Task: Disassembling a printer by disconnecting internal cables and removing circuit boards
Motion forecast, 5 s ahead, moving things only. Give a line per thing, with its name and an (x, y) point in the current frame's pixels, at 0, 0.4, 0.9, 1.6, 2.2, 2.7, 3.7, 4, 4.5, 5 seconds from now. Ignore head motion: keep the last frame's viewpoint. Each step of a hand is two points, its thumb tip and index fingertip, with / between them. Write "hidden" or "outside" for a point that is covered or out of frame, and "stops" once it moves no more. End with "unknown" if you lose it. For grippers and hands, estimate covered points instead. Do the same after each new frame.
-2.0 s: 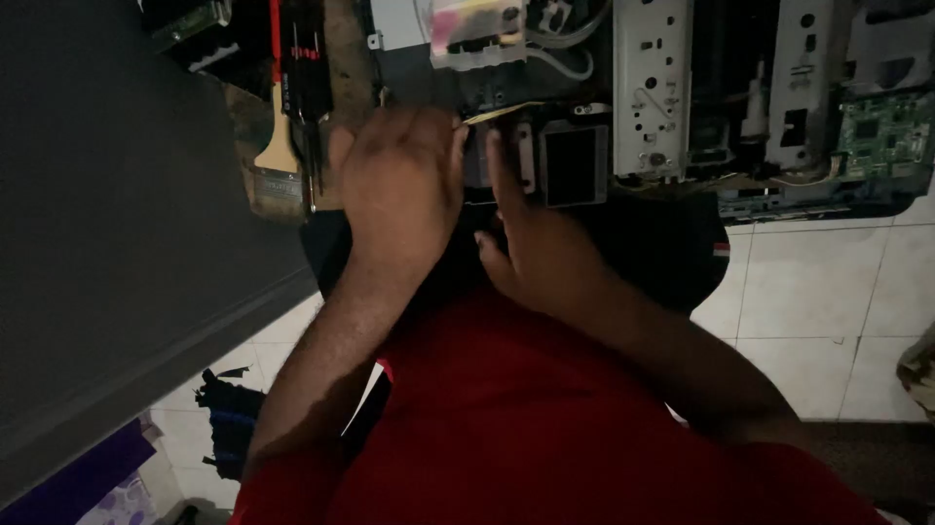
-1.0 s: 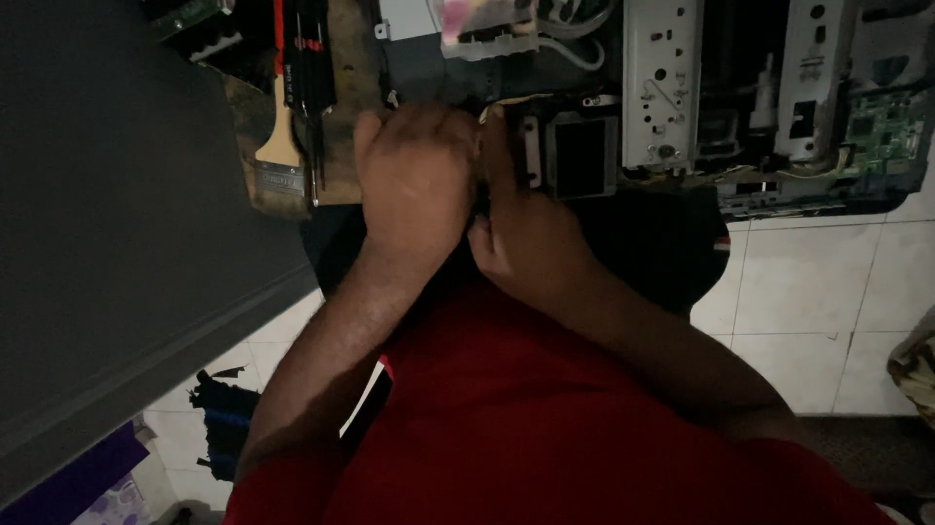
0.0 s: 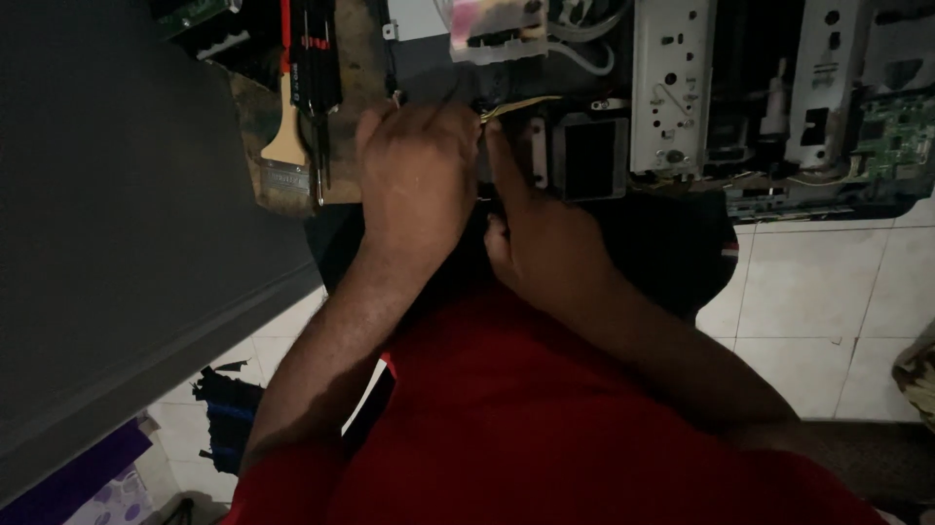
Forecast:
yellow wire bundle: (501, 109) (504, 108) (503, 110) (504, 109) (505, 107) (504, 106) (509, 105) (511, 106) (511, 107) (512, 128)
left hand: (480, 119)/(461, 136) (472, 122)/(469, 138) (471, 125)/(466, 138) (472, 119)/(468, 128) (481, 129)/(470, 140) (468, 122)/(462, 127) (452, 135)/(464, 132) (486, 133)/(481, 123) (471, 126)/(474, 117) (495, 171)/(501, 161)
right hand: (491, 219)/(492, 129) (488, 216)/(492, 127) (485, 228)/(492, 131) (474, 224)/(504, 123) (464, 209)/(495, 115) (470, 217)/(485, 131) (467, 212)/(487, 128) (475, 218)/(491, 134) (473, 223)/(494, 126) (526, 234)/(515, 168)

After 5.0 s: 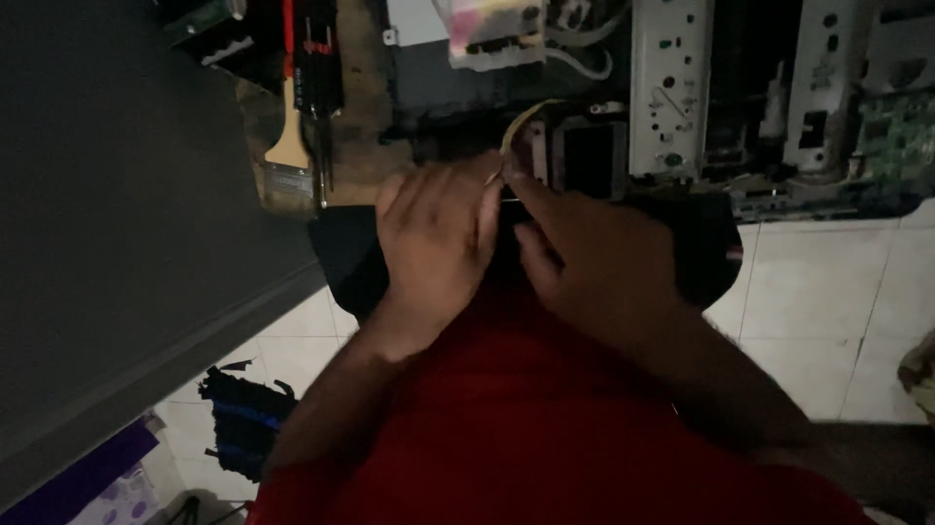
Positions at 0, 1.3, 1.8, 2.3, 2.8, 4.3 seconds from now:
yellow wire bundle: (508, 134) (478, 142) (486, 138) (501, 124) (501, 121) (500, 114)
left hand: (492, 176)/(499, 166) (470, 145)/(460, 156) (475, 136)/(458, 134) (455, 124)/(447, 133) (465, 119)/(453, 136) (453, 149)/(460, 149)
right hand: (523, 238)/(513, 172) (489, 139)/(491, 142) (500, 140)/(501, 151) (493, 283)/(497, 200) (464, 239)/(500, 127) (459, 241)/(496, 125)

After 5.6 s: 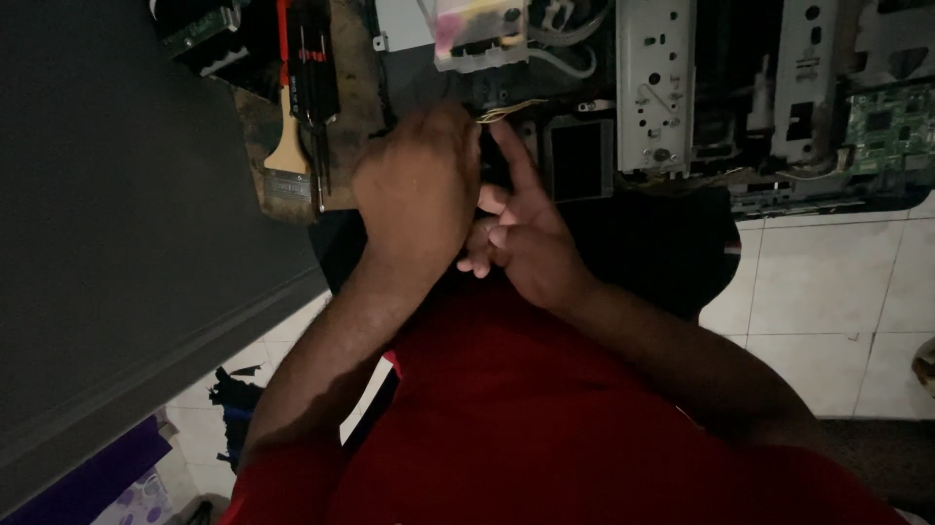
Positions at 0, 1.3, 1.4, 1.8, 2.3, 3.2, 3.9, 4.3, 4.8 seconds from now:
left hand: (471, 126)/(454, 138) (469, 124)/(423, 74) (481, 123)/(417, 64) (475, 139)/(437, 105) (459, 135)/(448, 153) (463, 137)/(451, 133) (459, 152)/(458, 152) (479, 138)/(456, 137) (467, 148)/(463, 145)
right hand: (485, 232)/(500, 129) (477, 246)/(491, 143) (477, 241)/(491, 140) (476, 233)/(496, 126) (468, 242)/(495, 135) (463, 230)/(490, 122) (460, 232)/(488, 124) (470, 230)/(478, 123) (472, 237)/(492, 120)

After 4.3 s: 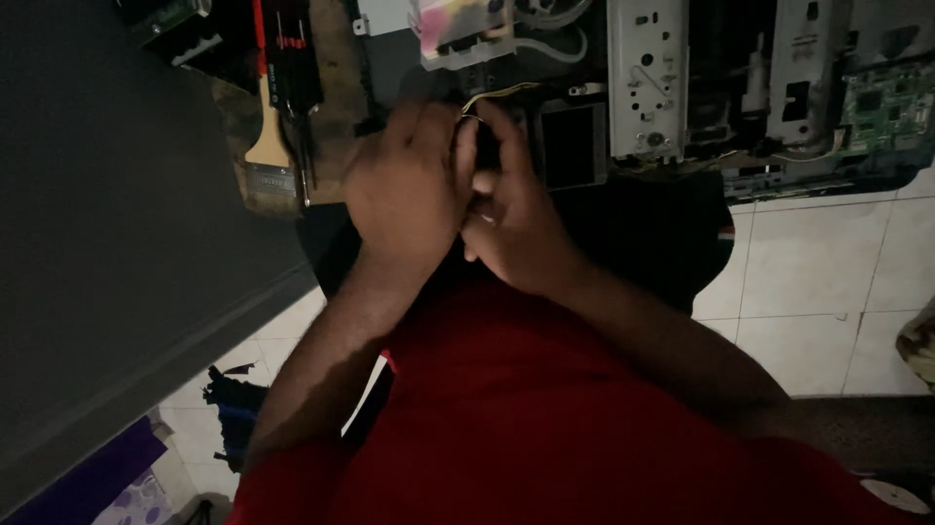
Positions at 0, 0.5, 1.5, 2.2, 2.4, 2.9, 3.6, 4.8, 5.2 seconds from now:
left hand: (471, 121)/(447, 122) (458, 132)/(455, 130) (460, 144)/(464, 117) (457, 138)/(465, 115) (457, 136)/(461, 109) (454, 133)/(457, 125) (445, 126)/(442, 136) (458, 109)/(437, 124) (458, 105)/(439, 122)
right hand: (463, 219)/(470, 106) (466, 226)/(484, 103) (456, 212)/(485, 107) (456, 217)/(486, 107) (447, 212)/(479, 103) (447, 218)/(481, 104) (451, 219)/(480, 103) (447, 215)/(479, 113) (442, 211)/(476, 106)

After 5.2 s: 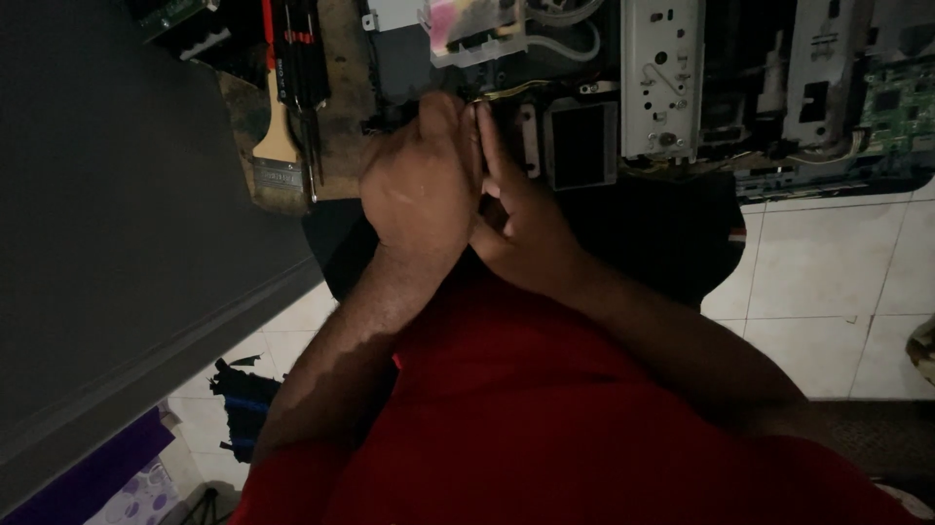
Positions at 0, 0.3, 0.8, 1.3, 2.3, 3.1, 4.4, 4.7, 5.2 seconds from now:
left hand: (467, 104)/(448, 122) (466, 108)/(451, 126) (470, 112)/(450, 130) (456, 119)/(452, 144) (464, 123)/(453, 142) (440, 105)/(427, 131) (455, 117)/(458, 120) (454, 100)/(454, 123) (449, 95)/(453, 107)
right hand: (449, 211)/(485, 106) (449, 208)/(483, 103) (455, 215)/(484, 104) (449, 210)/(489, 102) (452, 210)/(478, 108) (461, 223)/(483, 110) (434, 227)/(471, 104) (453, 232)/(471, 116) (454, 222)/(473, 112)

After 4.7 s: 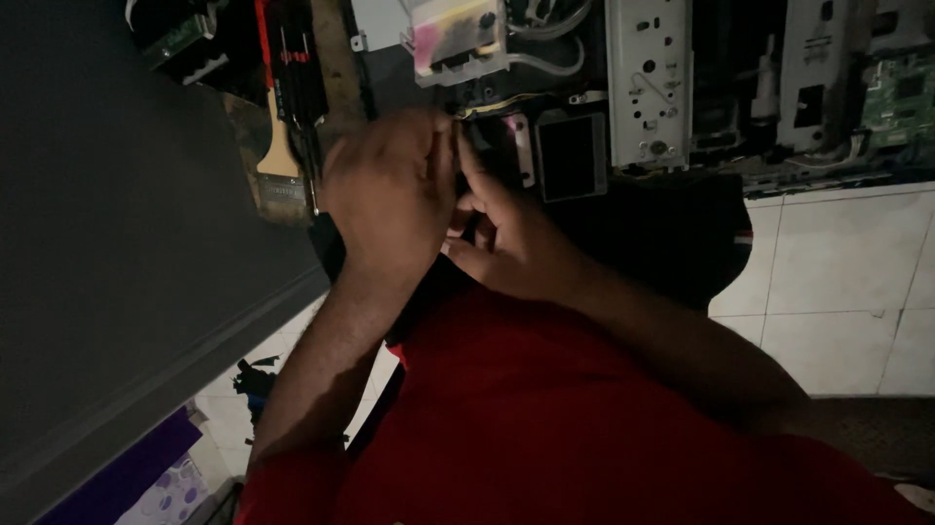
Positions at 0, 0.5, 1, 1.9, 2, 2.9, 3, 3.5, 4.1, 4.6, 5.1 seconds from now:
yellow wire bundle: (479, 109) (479, 109) (481, 109) (480, 108) (481, 107) (421, 136) stops
black and red screwdriver set: (292, 67) (292, 67) (292, 67) (292, 67) (292, 67) (292, 67) (292, 67) (297, 72) (254, 65) (546, 286) (627, 312)
left hand: (436, 121)/(439, 142) (433, 116)/(437, 127) (446, 111)/(431, 113) (436, 112)/(431, 116) (440, 120)/(431, 109) (332, 177)/(341, 174) (242, 148)/(245, 127) (312, 145)/(293, 148) (260, 156)/(272, 187) (438, 321)/(424, 322) (482, 290)/(439, 267)
right hand: (445, 246)/(459, 132) (445, 237)/(462, 127) (441, 231)/(455, 128) (441, 221)/(454, 122) (440, 226)/(457, 123) (495, 294)/(480, 226) (489, 286)/(469, 216) (482, 287)/(461, 237) (457, 284)/(439, 238) (449, 346)/(432, 228) (556, 265)/(499, 263)

